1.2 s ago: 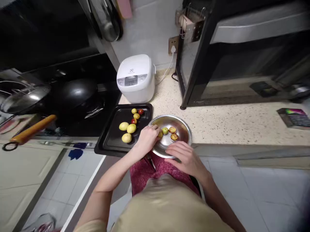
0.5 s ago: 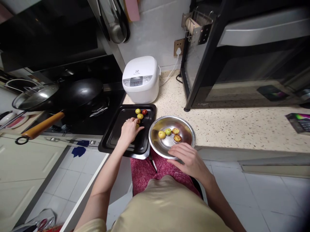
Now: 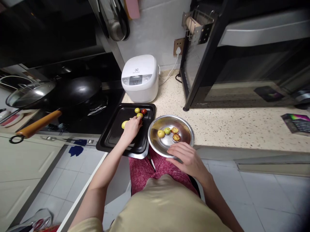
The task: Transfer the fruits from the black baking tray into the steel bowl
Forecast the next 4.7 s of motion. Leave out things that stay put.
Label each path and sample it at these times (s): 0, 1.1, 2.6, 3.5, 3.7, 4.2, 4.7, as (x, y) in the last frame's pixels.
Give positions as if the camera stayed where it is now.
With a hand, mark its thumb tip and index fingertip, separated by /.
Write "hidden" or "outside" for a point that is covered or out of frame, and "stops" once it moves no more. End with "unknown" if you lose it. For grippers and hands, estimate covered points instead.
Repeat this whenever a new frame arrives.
yellow jujube with brown specks: (140, 115) (140, 115) hidden (164, 137) (167, 141) (174, 141) (174, 143)
left hand: (140, 125)/(140, 121) (164, 147)/(165, 137) (139, 118)/(142, 115) (165, 142)/(166, 132) (167, 146)/(169, 136) (163, 147)/(163, 138) (165, 152)/(164, 140)
right hand: (167, 158)/(167, 154) (166, 142)/(164, 137) (179, 140)/(175, 140) (167, 143)/(166, 135) (165, 144)/(165, 137) (174, 144)/(171, 139) (175, 145)/(169, 143)

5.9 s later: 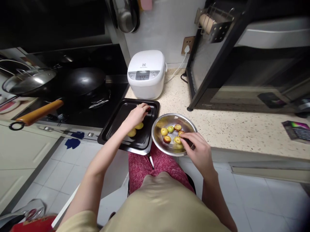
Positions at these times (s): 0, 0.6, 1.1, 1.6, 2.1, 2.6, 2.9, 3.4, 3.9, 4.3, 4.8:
dark red jujube: (148, 109) (158, 120) (172, 134) stops
small yellow-green jujube: (141, 107) (141, 107) (141, 107) (141, 107) (141, 107) (141, 107) (141, 107) (141, 106) (142, 110) (161, 120) (173, 139)
left hand: (147, 113)/(151, 109) (149, 111)/(153, 108) (172, 139)/(177, 130) (168, 144)/(171, 134) (165, 141)/(169, 135) (166, 141)/(170, 136) (162, 138)/(165, 132) (141, 108)/(144, 106) (141, 113)/(144, 108) (160, 124)/(164, 120) (171, 142)/(177, 138)
right hand: (182, 139)/(178, 137) (187, 140)/(182, 140) (174, 139)/(175, 131) (173, 137)/(172, 131) (174, 136)/(170, 133) (173, 136)/(169, 133) (175, 135)/(172, 133) (184, 137)/(180, 136) (185, 138)/(181, 138) stops

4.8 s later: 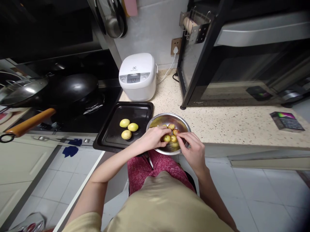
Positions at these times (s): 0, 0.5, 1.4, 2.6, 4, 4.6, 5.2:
round pale yellow passion fruit: (126, 135) (126, 135) (126, 134) (160, 141) (165, 134) stops
oval yellow-green passion fruit: (133, 127) (133, 127) (133, 127) (133, 127) (135, 127) (137, 129) (163, 140)
left hand: (166, 142)/(171, 136) (164, 144)/(168, 139) (129, 135)/(126, 128) (161, 144)/(161, 136) (136, 131)/(137, 123) (141, 132)/(141, 125) (161, 150)/(161, 135)
right hand: (179, 137)/(175, 137) (176, 139)/(173, 139) (174, 139)/(172, 140) (159, 144)/(160, 134) (164, 137)/(164, 129) (166, 138)/(162, 132) (166, 144)/(164, 134)

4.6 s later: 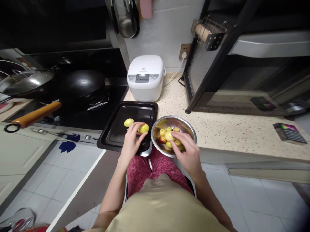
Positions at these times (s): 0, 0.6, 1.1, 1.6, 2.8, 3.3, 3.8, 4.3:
oval yellow-green passion fruit: (143, 129) (171, 143) (182, 134) (182, 133) (181, 134) (181, 133) (181, 135) (182, 136)
oval yellow passion fruit: (129, 122) (129, 122) (129, 122) (129, 122) (130, 122) (130, 123) (147, 121) (172, 125)
left hand: (147, 133)/(147, 126) (168, 152)/(168, 137) (158, 144)/(159, 130) (158, 143)/(160, 130) (137, 129)/(135, 119) (132, 126)/(134, 118) (150, 125)/(151, 116) (175, 129)/(178, 121)
right hand: (173, 141)/(169, 134) (173, 147)/(173, 137) (181, 138)/(182, 130) (180, 137)/(181, 127) (180, 137)/(180, 129) (180, 138)/(179, 128) (181, 139)/(179, 128) (182, 140)/(180, 129)

